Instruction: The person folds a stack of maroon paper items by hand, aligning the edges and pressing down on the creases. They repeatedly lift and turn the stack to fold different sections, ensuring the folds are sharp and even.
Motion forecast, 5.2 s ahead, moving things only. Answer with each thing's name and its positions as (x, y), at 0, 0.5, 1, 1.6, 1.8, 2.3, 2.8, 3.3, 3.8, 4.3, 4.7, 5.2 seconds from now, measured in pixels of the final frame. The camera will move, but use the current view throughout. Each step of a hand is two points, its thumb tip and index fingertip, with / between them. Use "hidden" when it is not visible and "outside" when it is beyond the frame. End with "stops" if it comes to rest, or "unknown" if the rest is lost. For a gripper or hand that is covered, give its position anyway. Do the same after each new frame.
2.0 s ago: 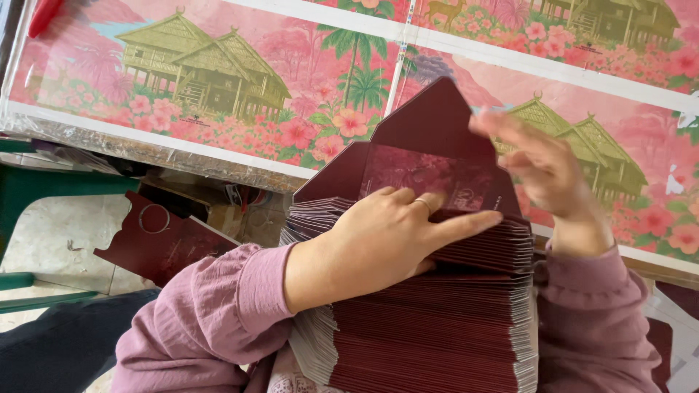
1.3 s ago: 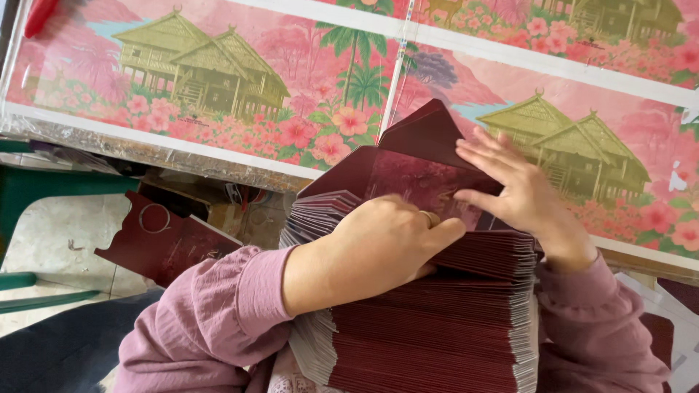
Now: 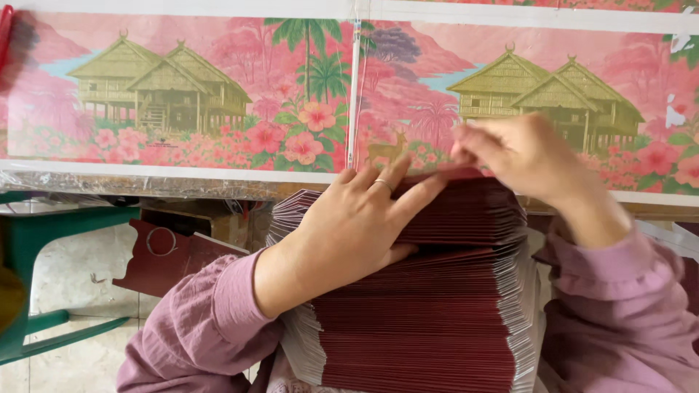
stack of maroon envelope blanks: (413, 282) (404, 281) (393, 248) (382, 245) (381, 239) (406, 223) (381, 223) (385, 235) (554, 64) outside outside outside
left hand: (409, 251)/(435, 180) (434, 229)/(407, 164) (293, 196)/(292, 139) (412, 344)/(437, 326) (415, 341)/(442, 308) (415, 242)/(390, 126) (411, 214)/(386, 153) (381, 232)/(362, 164) (299, 162)/(329, 20) (339, 45)/outside (347, 54)/outside outside
right hand: (460, 132)/(450, 142) (445, 248)/(428, 157) (515, 192)/(493, 139) (408, 98)/(400, 99) (390, 123)/(392, 125) (405, 177)/(414, 147) (391, 167)/(410, 138) (389, 234)/(409, 167) outside outside (557, 37)/outside (599, 25)/outside

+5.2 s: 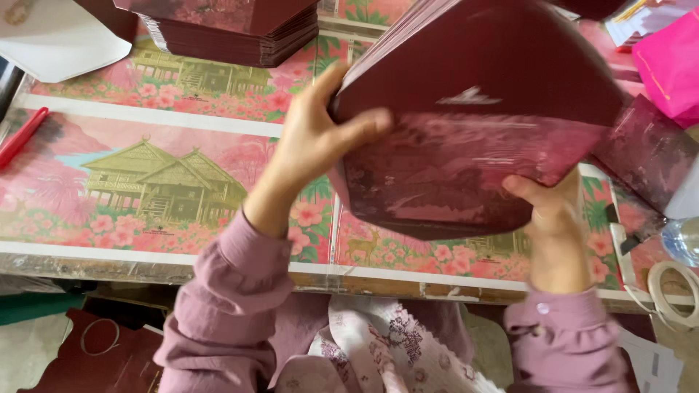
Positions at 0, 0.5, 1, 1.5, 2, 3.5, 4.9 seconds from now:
stack of maroon envelope blanks: (470, 120) (433, 141) (375, 179) (416, 135) (415, 131) (371, 306) (361, 356)
left hand: (379, 118)/(366, 81) (389, 161)/(371, 139) (321, 180)/(311, 153) (324, 186)/(314, 145) (323, 154)/(324, 107) (323, 323)/(315, 285) outside
right hand: (506, 179)/(537, 132) (471, 178)/(455, 176) (534, 164)/(525, 156) (485, 193)/(512, 132) (475, 172)/(498, 122) (448, 303)/(470, 263) outside/(399, 378)

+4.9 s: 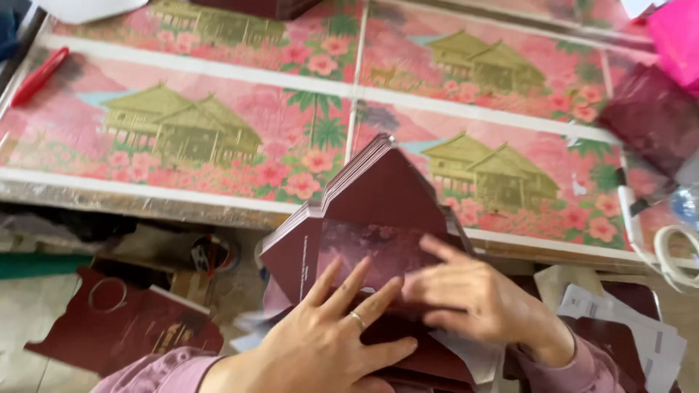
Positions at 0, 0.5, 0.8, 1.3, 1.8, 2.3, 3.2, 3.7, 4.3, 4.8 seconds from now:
stack of maroon envelope blanks: (371, 267) (379, 262) (377, 260) (373, 254) (372, 271) (367, 272) (367, 275) (363, 274) (360, 277) (367, 268)
left hand: (393, 386)/(419, 350) (381, 345)/(412, 328) (389, 332)/(393, 328) (390, 331)/(408, 325) (399, 383)/(423, 327) outside/(435, 322) outside/(430, 316) (390, 360)/(405, 333) outside/(420, 336) (397, 347)/(431, 325)
right hand: (424, 306)/(409, 288) (427, 305)/(406, 292) (411, 262)/(406, 231) (424, 276)/(408, 261) (445, 306)/(417, 288) (436, 259)/(421, 234) (419, 257)/(417, 220) (412, 258)/(405, 233) (431, 294)/(416, 286) (451, 303)/(422, 289)

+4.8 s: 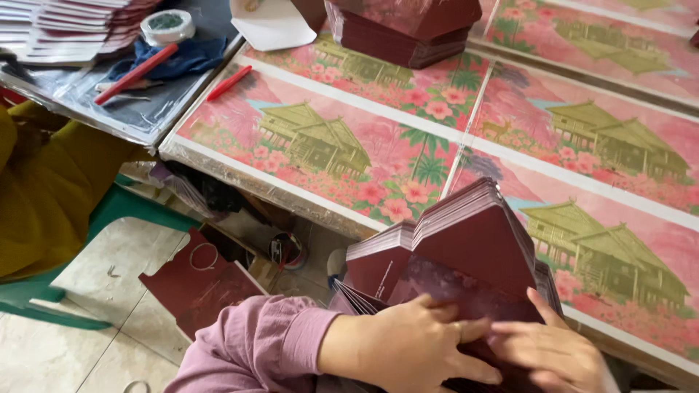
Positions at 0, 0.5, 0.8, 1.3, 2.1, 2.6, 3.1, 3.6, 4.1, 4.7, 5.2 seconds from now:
left hand: (463, 387)/(506, 378) (462, 369)/(508, 369) (447, 377)/(480, 376) outside/(496, 375) outside/(489, 384) outside outside outside outside outside/(478, 373) outside/(487, 388)
right hand: (533, 363)/(500, 340) (529, 356)/(505, 345) (497, 324)/(490, 301) (506, 349)/(492, 326) (502, 329)/(491, 311) (506, 348)/(487, 331) (523, 338)/(515, 324) (525, 301)/(524, 285) (506, 299)/(513, 269) (501, 313)/(497, 291) (502, 325)/(495, 308)

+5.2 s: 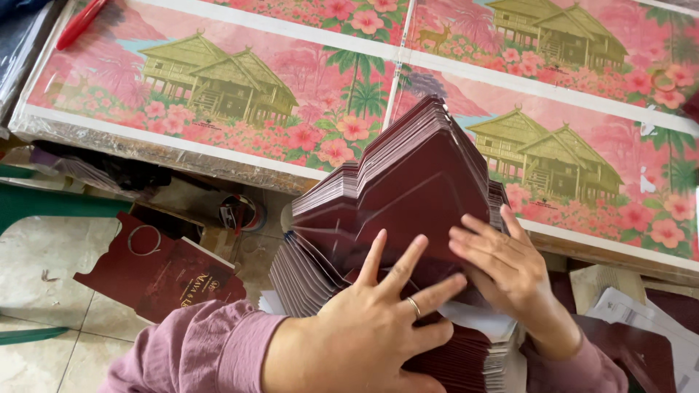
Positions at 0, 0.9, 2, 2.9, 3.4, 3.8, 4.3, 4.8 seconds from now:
stack of maroon envelope blanks: (395, 253) (394, 253) (398, 253) (402, 262) (397, 257) (398, 259) (408, 249) (410, 246)
left hand: outside/(449, 329) (437, 392)/(447, 315) (440, 392)/(459, 322) (455, 304)/(415, 274) (445, 336)/(456, 303) (443, 341)/(437, 309) (450, 268)/(423, 240) (451, 237)/(426, 221)
right hand: (460, 260)/(451, 245) (460, 242)/(457, 223) (469, 285)/(456, 277) (465, 307)/(441, 299) (467, 293)/(447, 271) (462, 282)/(448, 266) (478, 186)/(469, 150) (487, 171)/(475, 156)

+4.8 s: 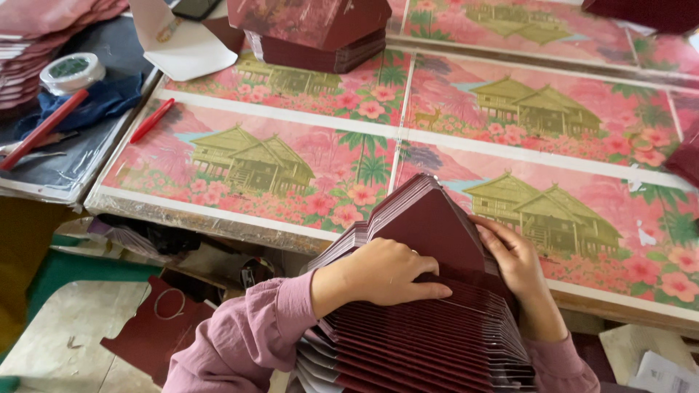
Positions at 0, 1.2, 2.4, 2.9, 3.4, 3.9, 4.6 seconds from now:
left hand: (448, 290)/(428, 276) (444, 297)/(429, 280) (441, 298)/(429, 280) (440, 298)/(429, 280) (441, 300)/(428, 280) (441, 297)/(429, 279) (446, 338)/(420, 313)
right hand: (480, 230)/(469, 217) (493, 229)/(481, 223) (496, 230)/(483, 222) (496, 229)/(483, 223) (496, 230)/(484, 223) (496, 230)/(484, 223) (482, 261)/(481, 222)

